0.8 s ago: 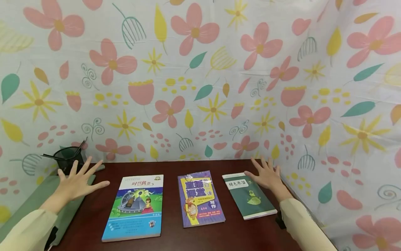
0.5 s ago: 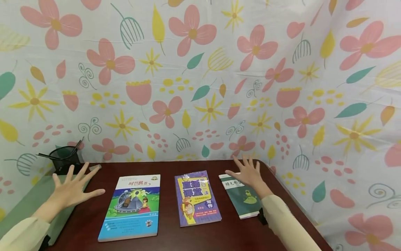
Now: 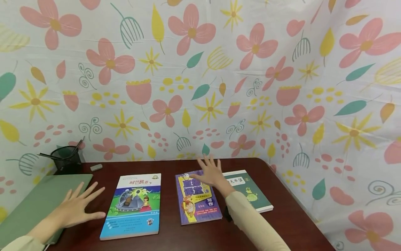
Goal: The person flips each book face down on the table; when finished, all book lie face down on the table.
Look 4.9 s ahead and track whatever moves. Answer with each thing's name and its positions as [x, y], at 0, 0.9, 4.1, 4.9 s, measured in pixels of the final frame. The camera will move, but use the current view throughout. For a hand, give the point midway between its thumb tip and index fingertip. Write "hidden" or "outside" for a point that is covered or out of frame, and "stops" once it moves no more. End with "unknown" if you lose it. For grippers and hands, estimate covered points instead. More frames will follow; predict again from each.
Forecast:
blue and white book: [133, 204] [133, 204] [130, 195] [128, 176]
left hand: [111, 199] [115, 223] [109, 206] [105, 181]
right hand: [200, 166] [169, 171] [166, 173] [169, 157]

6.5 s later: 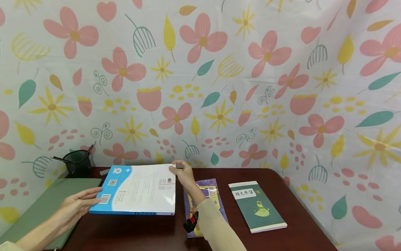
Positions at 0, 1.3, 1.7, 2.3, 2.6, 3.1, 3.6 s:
blue and white book: [137, 188] [134, 201] [135, 202] stops
left hand: [109, 191] [109, 217] unknown
right hand: [177, 165] [166, 172] [167, 176] [167, 176] [168, 174] [176, 180] [178, 197]

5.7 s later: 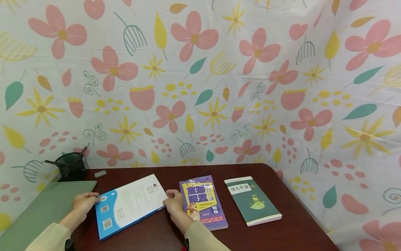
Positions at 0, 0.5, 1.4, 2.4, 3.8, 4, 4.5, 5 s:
blue and white book: [130, 205] [132, 204] [131, 202] [130, 199] [135, 199] stops
left hand: [105, 197] [103, 202] [103, 206] [104, 207] [118, 222] [119, 222] [120, 221] [131, 201]
right hand: [171, 199] [172, 191] [171, 183] [170, 177] [167, 176] [167, 175] [167, 175] [177, 166]

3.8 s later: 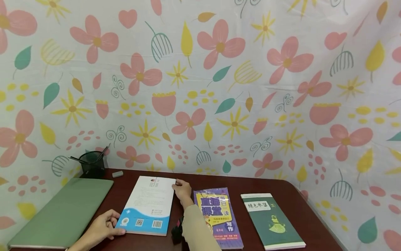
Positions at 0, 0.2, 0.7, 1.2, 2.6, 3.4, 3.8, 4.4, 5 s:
purple and yellow book: [217, 217] [217, 217] [217, 217] [217, 217] [217, 217] [217, 217] [217, 216] [216, 213] [213, 207]
left hand: [130, 225] [130, 225] [132, 224] [143, 205] [210, 230] [212, 236] [211, 233] [208, 231] [205, 216]
right hand: [181, 182] [181, 182] [181, 182] [192, 174] [231, 191] [229, 191] [230, 192] [231, 190] [231, 186]

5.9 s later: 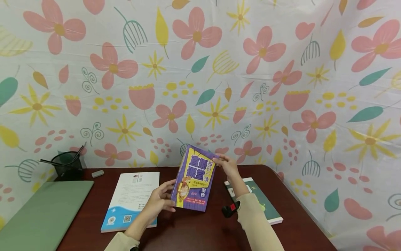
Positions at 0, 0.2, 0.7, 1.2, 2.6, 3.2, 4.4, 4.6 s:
purple and yellow book: [194, 178] [194, 174] [191, 171] [191, 170] [194, 175] [191, 179] [193, 193] [192, 195]
left hand: [183, 191] [181, 189] [177, 187] [176, 186] [174, 184] [171, 183] [187, 213] [188, 216]
right hand: [220, 156] [222, 154] [222, 152] [226, 151] [226, 160] [223, 163] [212, 169] [211, 171]

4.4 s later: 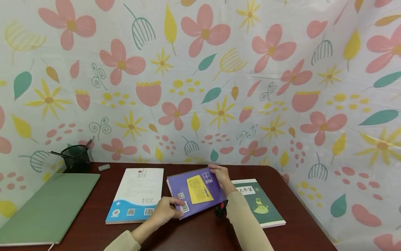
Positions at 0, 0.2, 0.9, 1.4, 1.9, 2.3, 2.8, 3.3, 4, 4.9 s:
left hand: [190, 211] [191, 214] [194, 219] [191, 215] [174, 189] [174, 192] [178, 193] [179, 195] [176, 201] [178, 208]
right hand: [216, 168] [215, 170] [214, 173] [214, 173] [222, 176] [234, 185] [236, 192] [236, 194] [231, 187] [222, 177]

